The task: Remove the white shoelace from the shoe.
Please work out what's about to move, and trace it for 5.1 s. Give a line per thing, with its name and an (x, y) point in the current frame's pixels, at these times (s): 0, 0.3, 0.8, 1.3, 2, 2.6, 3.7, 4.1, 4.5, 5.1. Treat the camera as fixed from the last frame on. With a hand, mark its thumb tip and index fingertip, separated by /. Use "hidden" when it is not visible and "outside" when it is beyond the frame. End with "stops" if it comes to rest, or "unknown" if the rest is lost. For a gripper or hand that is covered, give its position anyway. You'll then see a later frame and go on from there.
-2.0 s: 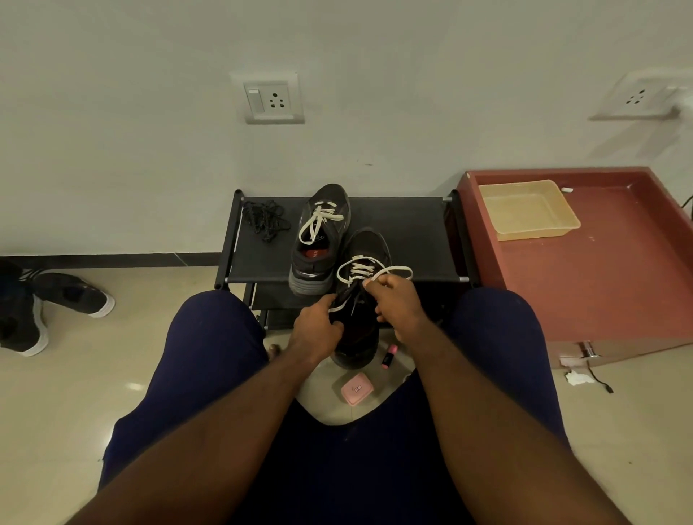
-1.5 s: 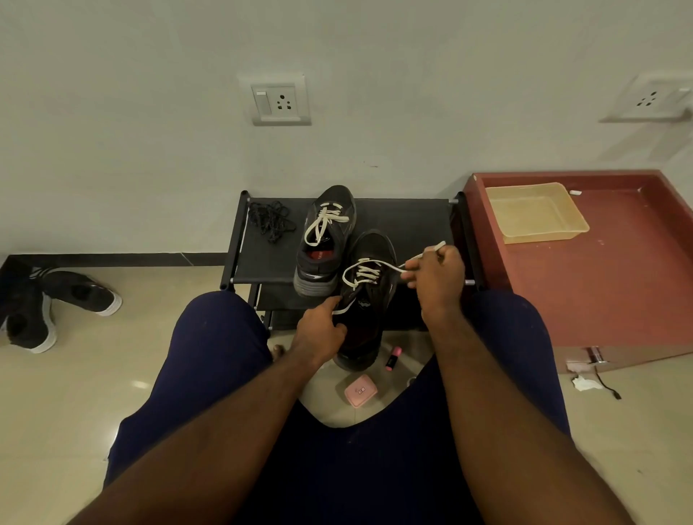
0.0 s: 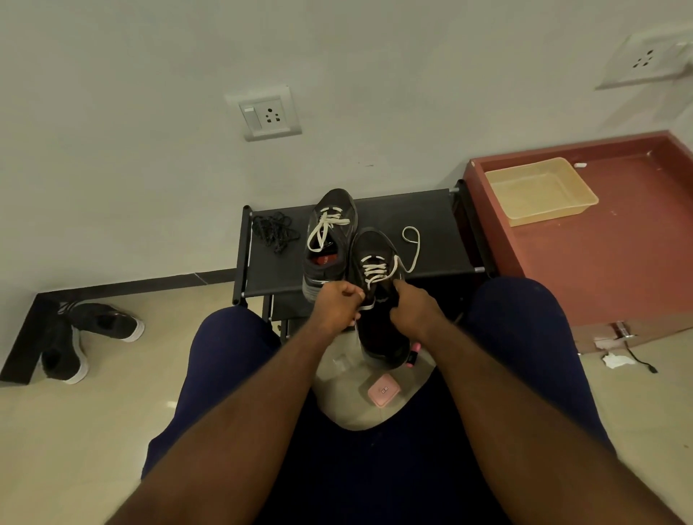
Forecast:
left hand: (358, 294)/(363, 298) (372, 289)/(371, 289) (372, 269)/(376, 274) (371, 286)/(372, 288) (367, 287)/(371, 286) (366, 292)/(371, 288) (355, 265)/(356, 275) (360, 269)/(363, 274) (348, 232)/(353, 242) (357, 254)/(361, 261)

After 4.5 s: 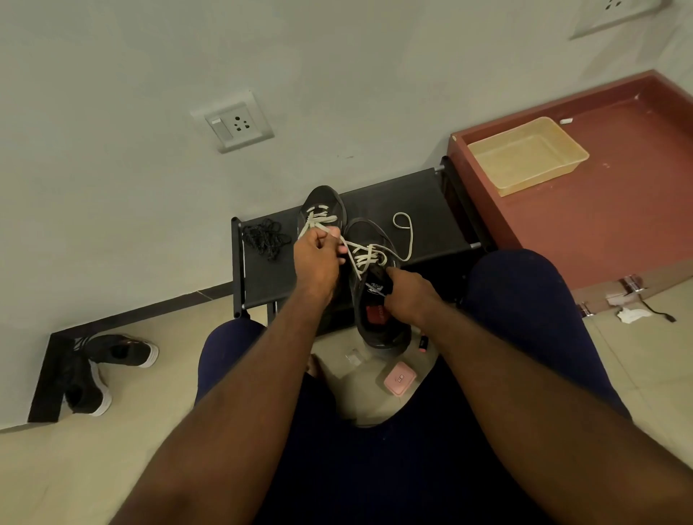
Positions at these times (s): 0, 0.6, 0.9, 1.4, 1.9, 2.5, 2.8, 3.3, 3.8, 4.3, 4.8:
black sneaker: (376, 289) (376, 288) (377, 288) (378, 287) (375, 288) (373, 301) (372, 304) (378, 297) (375, 300) stops
white shoelace: (365, 253) (365, 253) (369, 250) (372, 247) (351, 256) (356, 265) (359, 272) (367, 268) (362, 271) stops
left hand: (333, 230)/(339, 239) (346, 251)/(351, 256) (356, 215)/(358, 201) (355, 235)/(350, 217) (258, 213)/(253, 192) (350, 304)/(351, 303) (350, 306)/(352, 302) (358, 301)/(359, 288) (356, 307)/(355, 287) (352, 309)/(351, 289) (349, 315)/(349, 289)
right hand: (387, 301)/(384, 285) (388, 299)/(383, 284) (388, 297)/(384, 281) (386, 301)/(384, 284) (385, 299)/(385, 283) (362, 280)/(378, 290) (405, 228)/(403, 228) (386, 270)/(398, 274) (377, 271)/(379, 272) (376, 263)/(382, 272) (367, 243)/(366, 249)

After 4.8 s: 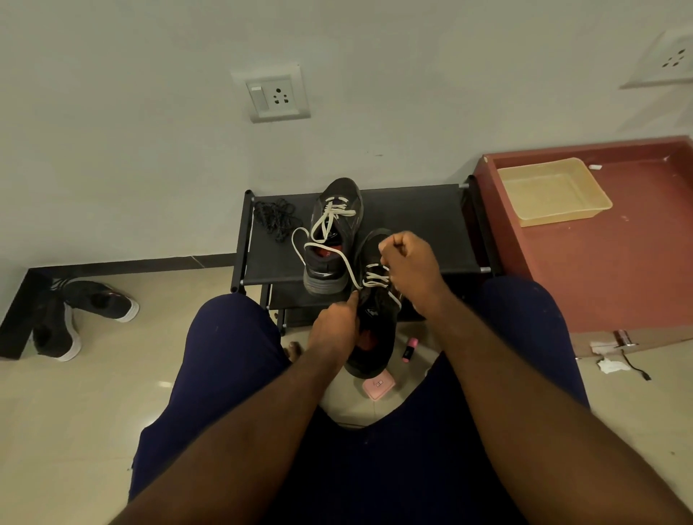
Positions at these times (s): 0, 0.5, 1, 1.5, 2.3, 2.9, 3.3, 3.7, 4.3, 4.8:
right hand: (385, 245)/(383, 251) (375, 278)/(375, 282) (382, 292)/(385, 296) (384, 293)/(385, 293) (386, 286)/(393, 292) (385, 281)/(397, 295) (410, 234)/(410, 243) (389, 287)/(391, 291) (384, 270)/(382, 253) (435, 239)/(429, 233)

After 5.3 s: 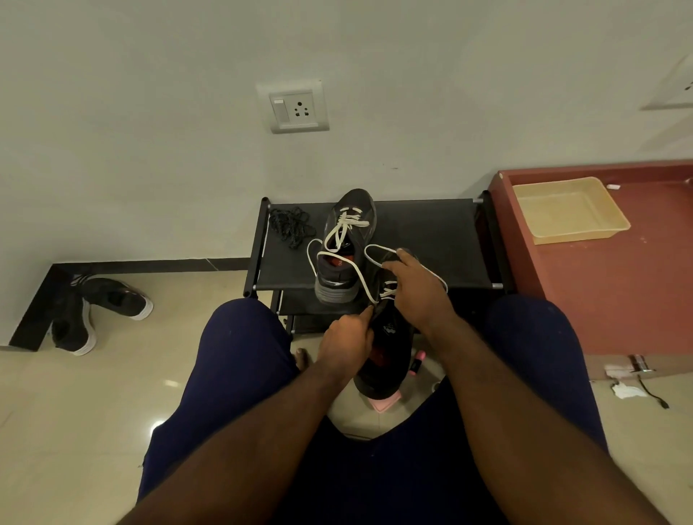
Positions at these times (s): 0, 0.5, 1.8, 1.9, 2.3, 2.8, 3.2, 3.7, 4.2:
left hand: (369, 324)/(374, 302) (369, 323)/(375, 299) (369, 313)/(371, 290) stops
right hand: (402, 288)/(383, 264) (395, 295)/(392, 288) (386, 294)/(387, 285) (388, 292)/(391, 294) (385, 285)/(396, 294) (401, 263)/(403, 279) (396, 274)/(400, 285) (393, 288)/(390, 288) (390, 290)/(389, 282)

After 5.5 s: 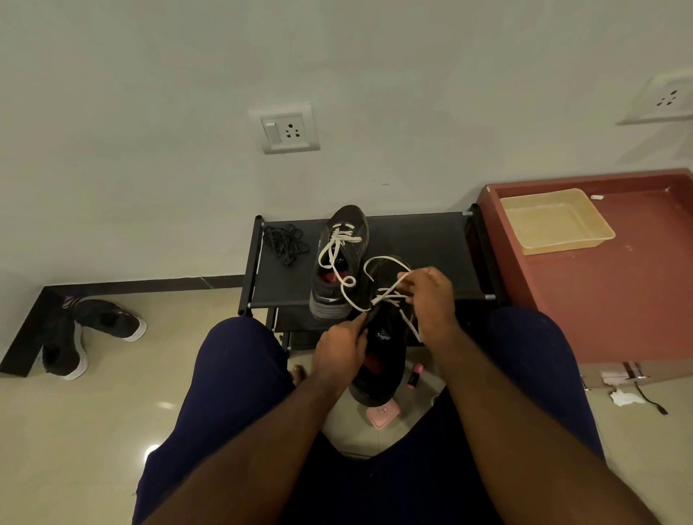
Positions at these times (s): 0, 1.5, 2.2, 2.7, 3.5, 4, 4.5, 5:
left hand: (365, 330)/(370, 312) (366, 332)/(374, 307) (364, 332)/(374, 311) (363, 332)/(373, 312) (363, 331)/(371, 312) (373, 331)/(376, 308) (367, 327)/(371, 313) (368, 324)/(374, 326)
right hand: (410, 278)/(406, 281) (390, 300)/(391, 310) (389, 307)/(381, 296) (385, 314)/(379, 301) (382, 306)/(386, 315) (401, 283)/(407, 301) (420, 270)/(417, 277) (389, 337)/(400, 328)

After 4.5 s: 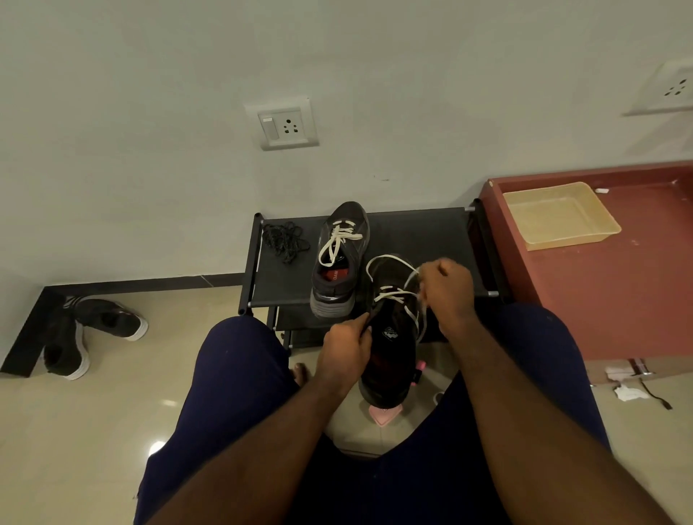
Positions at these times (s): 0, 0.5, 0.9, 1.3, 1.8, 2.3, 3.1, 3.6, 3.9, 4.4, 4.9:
white shoelace: (396, 294) (392, 286) (401, 287) (381, 288) (391, 288) (386, 288) (395, 291) (390, 286) (395, 291) (393, 288) (398, 291)
left hand: (368, 325)/(373, 312) (370, 322)/(376, 324) (381, 300)/(382, 269) (318, 197)/(323, 182) (383, 292)/(380, 285) (372, 309)/(371, 303) (383, 272)/(378, 274) (373, 269)/(371, 276) (388, 290)/(399, 276) (374, 267)/(377, 255) (390, 273)/(387, 276)
right hand: (422, 267)/(419, 274) (391, 336)/(402, 326) (403, 329)/(406, 327) (403, 326)/(408, 322) (406, 325)/(405, 320) (408, 326)/(406, 320) (406, 330)/(408, 323) stops

